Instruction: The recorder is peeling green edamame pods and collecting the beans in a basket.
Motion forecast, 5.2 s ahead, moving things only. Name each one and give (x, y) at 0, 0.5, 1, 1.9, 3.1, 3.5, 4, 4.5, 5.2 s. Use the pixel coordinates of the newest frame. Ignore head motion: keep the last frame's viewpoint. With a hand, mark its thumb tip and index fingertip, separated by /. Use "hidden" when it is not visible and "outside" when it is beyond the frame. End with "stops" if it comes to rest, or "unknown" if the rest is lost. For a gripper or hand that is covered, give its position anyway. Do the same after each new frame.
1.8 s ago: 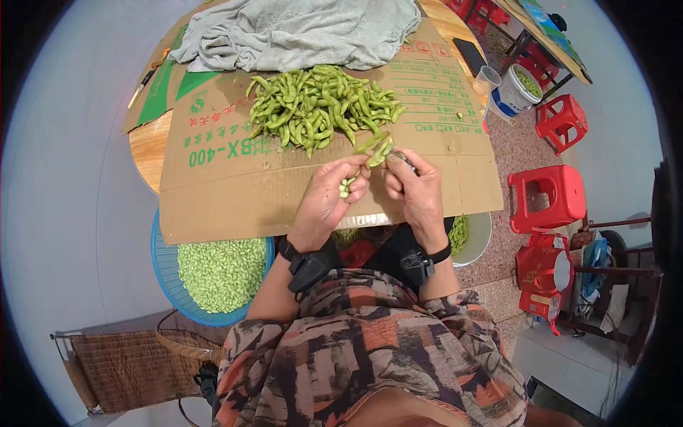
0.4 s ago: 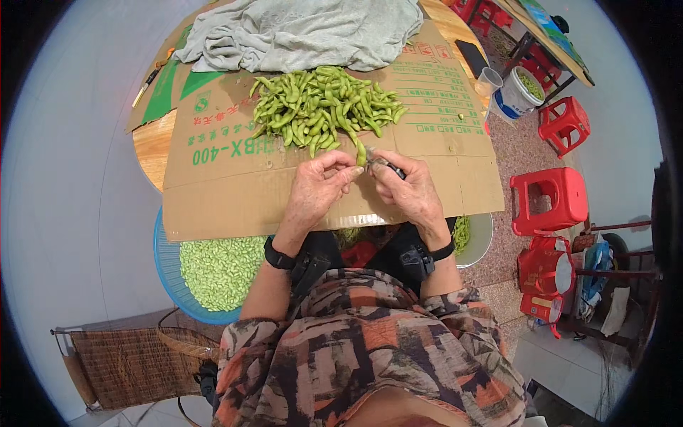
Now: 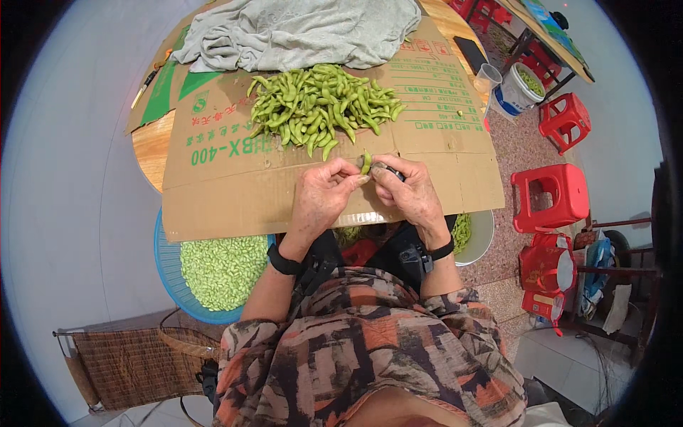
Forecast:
small black-handled knife: (391, 171) (392, 181) (385, 176) (393, 168) (403, 157) (403, 161) (406, 159) (405, 185) (386, 169)
green edamame pod: (366, 163) (364, 169) (366, 163) (373, 172) (377, 154) (377, 169) (377, 158) (365, 262) hidden
green edamame pod: (329, 148) (329, 148) (329, 148) (329, 148) (329, 148) (329, 148) (329, 148) (330, 149) (362, 160)
left hand: (358, 176)/(357, 177) (367, 171)/(365, 172) (361, 159)/(372, 155) (371, 169)/(381, 180) (371, 166)/(379, 170) (367, 168)/(376, 178) (368, 171)/(378, 171) (328, 154)/(319, 149) (354, 168)/(353, 169)
right hand: (376, 170)/(365, 164) (381, 180)/(371, 176) (381, 170)/(377, 156) (382, 166)/(379, 149) (385, 153)/(385, 141) (387, 168)/(381, 149) (390, 156)/(390, 136) (390, 186)/(381, 179) (372, 167)/(362, 164)

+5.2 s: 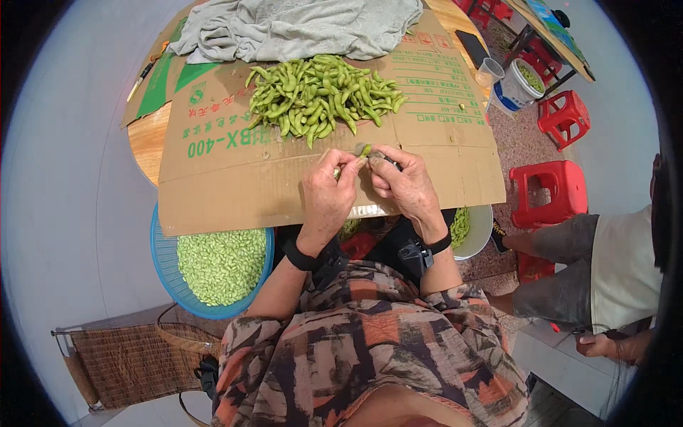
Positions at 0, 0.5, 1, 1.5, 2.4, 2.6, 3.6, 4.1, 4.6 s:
small black-handled knife: (388, 161) (395, 163) (387, 175) (387, 171) (403, 154) (408, 191) (400, 158) (408, 165) (388, 164)
green edamame pod: (365, 152) (371, 158) (362, 180) (369, 159) (374, 144) (383, 198) hidden hidden hidden
green edamame pod: hidden hidden hidden hidden hidden hidden (377, 146) (383, 160) (375, 149)
handful of shelled beans: (336, 172) (339, 163) (342, 165) (344, 167) (357, 167) (356, 165) (346, 160) (351, 164) (362, 166)
left hand: (356, 160)/(354, 161) (366, 157)/(364, 154) (354, 157)/(357, 157) (367, 157)/(365, 162) (360, 147)/(371, 145) (359, 129)/(368, 131) (369, 154)/(366, 158) (375, 159)/(377, 162) (372, 146)/(378, 149)
right hand: (374, 160)/(364, 156) (380, 165)/(369, 163) (376, 177)/(370, 186) (378, 168)/(372, 163) (387, 151)/(383, 144) (404, 196)/(389, 185) (387, 158)/(376, 153) (393, 164)/(383, 164) (385, 160)/(384, 149)

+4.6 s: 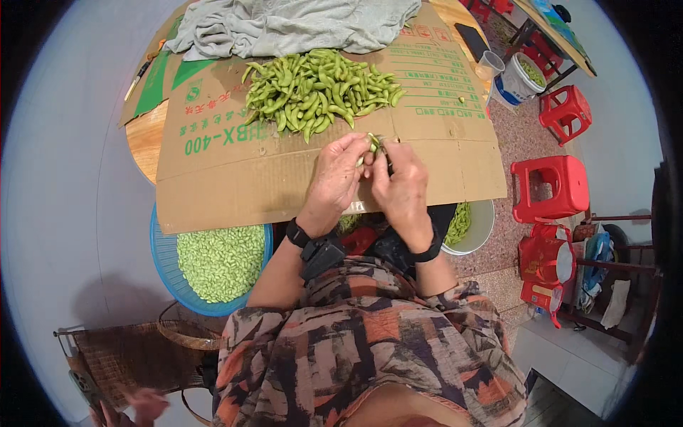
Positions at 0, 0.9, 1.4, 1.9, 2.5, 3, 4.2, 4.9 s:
small black-handled knife: (386, 159) (392, 144) (367, 160) (415, 177) (405, 152) (388, 149) (386, 155) hidden
green edamame pod: (374, 143) (366, 135) (351, 182) hidden hidden hidden hidden hidden
green edamame pod: hidden hidden hidden (347, 117) (353, 120) (365, 140) (365, 155) (359, 142)
left hand: (370, 141)/(376, 143) (365, 141)/(374, 134) (342, 181)/(348, 191) (245, 227)/(247, 222) (344, 127)/(344, 123) (353, 152)/(354, 153) (359, 148)/(363, 151) (354, 141)/(368, 131)
right hand: (383, 154)/(382, 143) (376, 143)/(383, 123) (354, 163)/(348, 155) (404, 179)/(397, 176) (394, 155)/(383, 151) (376, 150)/(365, 150) (379, 158)/(369, 153) (367, 156)/(366, 138)

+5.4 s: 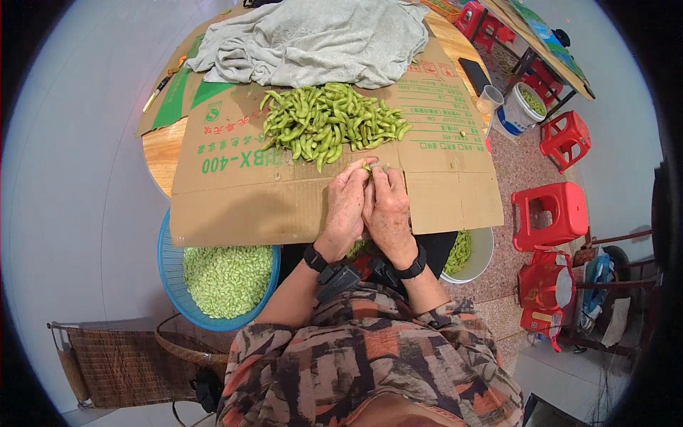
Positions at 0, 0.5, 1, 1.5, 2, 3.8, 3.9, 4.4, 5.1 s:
small black-handled knife: hidden hidden (386, 181) (392, 181) (404, 173) (395, 180) (388, 180) (394, 187) hidden
left hand: (364, 171)/(376, 161) (364, 175)/(375, 163) (369, 167)/(378, 165) (371, 173)/(378, 175) (373, 177)/(385, 169) (368, 186)/(364, 184) (366, 189)/(363, 186) (376, 180)/(370, 185) (365, 171)/(377, 169)
right hand: (372, 186)/(374, 168) (372, 186)/(374, 168) (383, 177)/(384, 163) (387, 175)/(386, 164) (392, 169)/(385, 164) (385, 179)/(374, 178) (389, 178)/(378, 179) (385, 188)/(379, 188) (377, 188)/(376, 169)

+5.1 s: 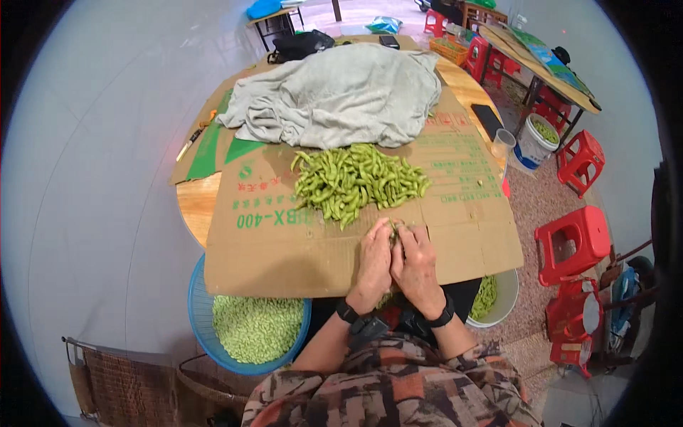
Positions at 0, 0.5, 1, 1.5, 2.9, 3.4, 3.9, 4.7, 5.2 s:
green edamame pod: hidden hidden hidden hidden (386, 225) (396, 236) (401, 241) stops
left hand: (390, 228)/(401, 225) (389, 226)/(400, 224) (390, 224)/(398, 226) (388, 224)/(396, 227) (379, 232)/(379, 232) (392, 241)/(389, 240) (393, 244)/(392, 248) (397, 235)/(399, 245) (397, 240)/(402, 250)
right hand: (401, 243)/(399, 226) (397, 245)/(398, 225) (405, 229)/(405, 215) (405, 226)/(398, 229) (407, 234)/(397, 232) (405, 236)/(397, 227) stops

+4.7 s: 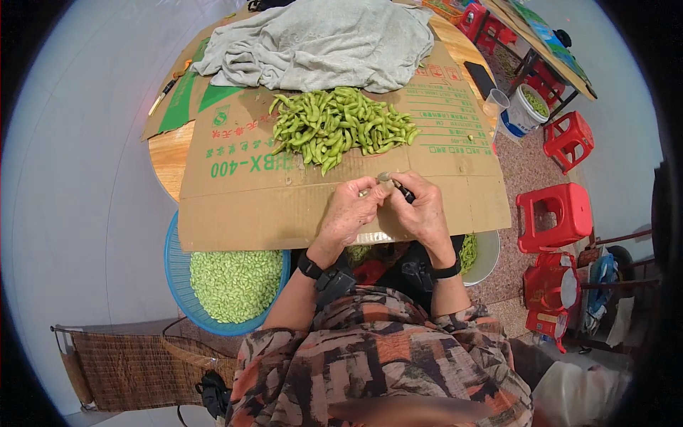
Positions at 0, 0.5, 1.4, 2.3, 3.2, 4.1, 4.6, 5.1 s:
small black-handled knife: (401, 189) (411, 188) (411, 214) (403, 194) (407, 190) (401, 190) (398, 190) (391, 232)
green edamame pod: (385, 189) (388, 190) (392, 219) hidden hidden hidden hidden hidden
green edamame pod: hidden hidden (331, 165) (353, 168) (386, 189) (372, 179) (379, 178) (387, 242)
left hand: (385, 183)/(386, 194) (384, 188)/(388, 199) (280, 222)/(283, 218) (345, 179)/(347, 178) (382, 194)/(383, 197) (370, 185)/(381, 173) (381, 185)/(391, 176) (348, 160)/(347, 156)
right hand: (395, 188)/(391, 177) (397, 188)/(395, 177) (399, 221)/(389, 213) (390, 208)/(382, 195) (396, 192)/(385, 191) (380, 193)/(379, 175) (392, 185)/(390, 171) (402, 242)/(387, 228)

